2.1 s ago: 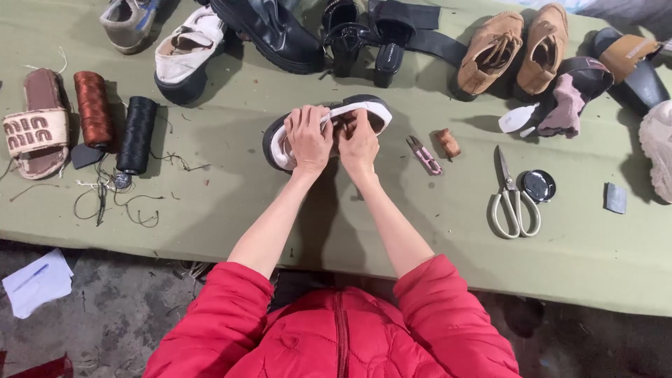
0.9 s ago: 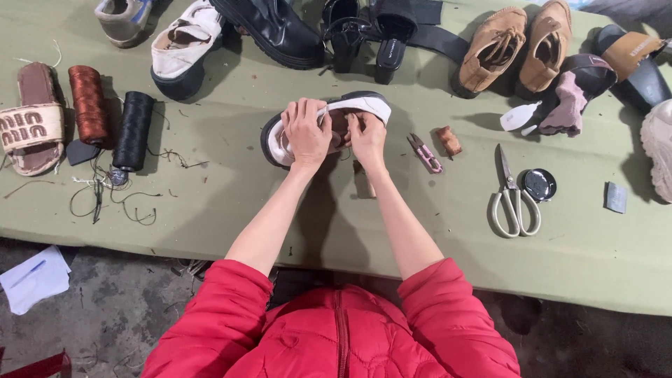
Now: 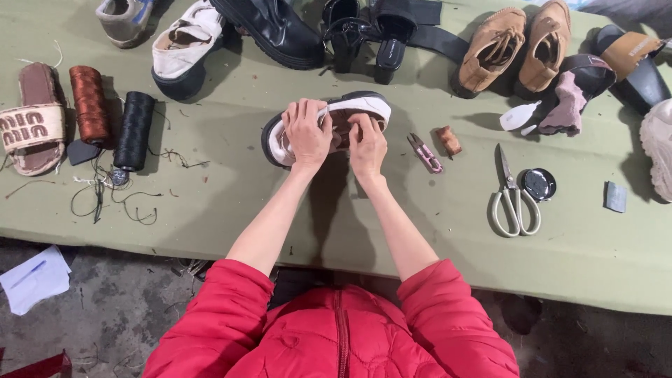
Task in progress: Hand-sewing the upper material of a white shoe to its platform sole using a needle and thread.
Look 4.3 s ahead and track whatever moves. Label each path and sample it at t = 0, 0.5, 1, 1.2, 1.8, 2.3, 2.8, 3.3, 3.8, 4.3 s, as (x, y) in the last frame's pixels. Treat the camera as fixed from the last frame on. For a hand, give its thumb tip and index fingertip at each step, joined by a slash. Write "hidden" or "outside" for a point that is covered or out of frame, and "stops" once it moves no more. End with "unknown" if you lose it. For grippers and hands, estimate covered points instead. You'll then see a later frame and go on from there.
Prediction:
dark sewing thread: hidden hidden hidden (343, 139) (334, 116) (331, 111) (338, 113) (335, 112) stops
right hand: (357, 125)/(352, 121) (342, 122)/(344, 117) (339, 122)/(339, 118) (339, 124)/(338, 119) (334, 111)/(333, 109) (334, 110)/(331, 108) (353, 110)/(349, 110) (352, 116)/(351, 116) (341, 107)/(339, 109) (339, 108)/(334, 118)

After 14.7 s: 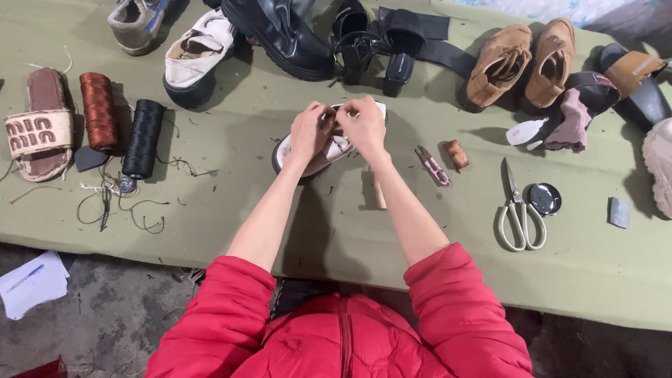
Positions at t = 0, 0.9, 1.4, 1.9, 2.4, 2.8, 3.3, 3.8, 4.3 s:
white shoe with black platform sole: (330, 140) (330, 138) (329, 140) (347, 157) (355, 159) (353, 158) (349, 154) (343, 151) (344, 151)
dark sewing thread: (335, 113) (334, 113) (334, 114) (339, 126) (360, 135) (354, 119) stops
left hand: (333, 119)/(336, 116) (334, 120)/(337, 116) (316, 115)/(326, 109) (331, 124)/(335, 122) (358, 137)/(356, 133) (356, 89)/(356, 94) (362, 116)/(331, 134) (339, 110)/(343, 117) (342, 100)/(340, 112)
right hand: (341, 113)/(340, 116) (339, 121)/(340, 114) (350, 123)/(353, 124) (377, 157)/(380, 158) (382, 166)/(386, 163) (379, 163)/(381, 161) (370, 158)/(373, 156) (356, 155)/(360, 152) (361, 149)/(366, 151)

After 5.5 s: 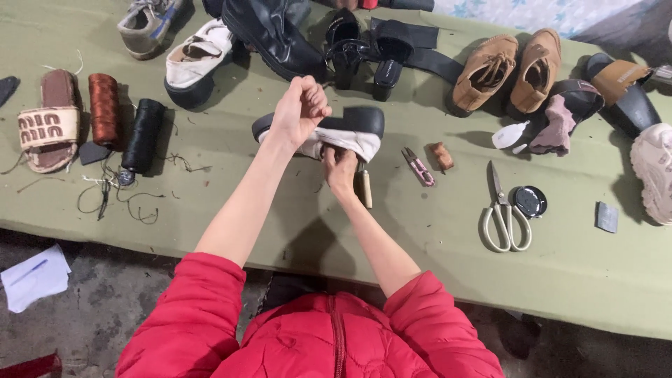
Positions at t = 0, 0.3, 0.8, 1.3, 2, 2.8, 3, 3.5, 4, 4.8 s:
wooden-handled sewing awl: (365, 186) (365, 186) (365, 186) (365, 186) (346, 180) (404, 220) (388, 222) (364, 196) stops
dark sewing thread: (324, 119) (315, 119) hidden hidden (321, 125) (317, 107) (321, 98) hidden hidden hidden
left hand: (314, 81)/(302, 98) (296, 79)/(289, 94) (118, 60)/(92, 47) (317, 123)/(319, 120) (322, 118)/(318, 117) (301, 105)/(310, 103) (296, 110)/(313, 118) (335, 154)/(317, 120) (319, 143)/(321, 125) (319, 131)/(323, 120)
right hand: (330, 146)/(324, 155) (336, 156)/(339, 165) (335, 158)/(339, 170) (337, 152)/(335, 162) (341, 181)/(349, 161) (405, 213)/(405, 208) (388, 215)/(388, 217) (365, 194)/(365, 185) (359, 196)/(357, 188) (358, 192)/(355, 182)

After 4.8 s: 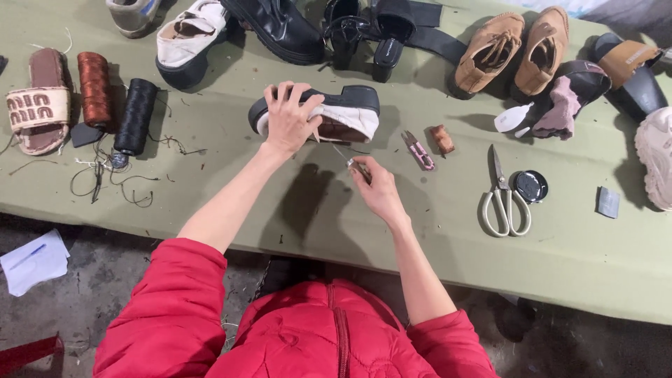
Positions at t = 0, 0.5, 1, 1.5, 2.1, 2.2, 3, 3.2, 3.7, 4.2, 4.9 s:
white shoe with black platform sole: (318, 116) (320, 129) (318, 128) (324, 124) (322, 122) (322, 124) (321, 117) (321, 117) (321, 124) (330, 149) (328, 143)
wooden-handled sewing awl: (357, 168) (346, 142) (339, 137) (357, 125) (340, 119) (341, 119) (378, 131) (376, 128) (379, 107) (383, 109) (384, 108)
dark sewing thread: hidden (325, 123) (325, 123) (333, 129) (337, 128) (337, 127) (342, 125) (341, 125) (306, 123) (269, 120) (325, 114)
left hand: (316, 110)/(319, 99) (309, 117)/(313, 108) (309, 117)/(311, 107) (318, 117)/(320, 105) (320, 120)/(317, 100) (319, 121)/(313, 96) (313, 110)/(303, 91) (312, 108)/(302, 90) (318, 125)/(307, 98) (336, 129)/(341, 114) (326, 111)/(316, 112)
right hand: (356, 172)/(353, 163) (341, 148)/(341, 136) (336, 143)/(336, 131) (344, 134)/(353, 122) (332, 123)/(340, 124) (334, 124)/(343, 125) (361, 137)/(361, 140) (364, 134)/(363, 138) (374, 112)/(370, 101) (376, 112)/(370, 107) (376, 113)/(371, 106)

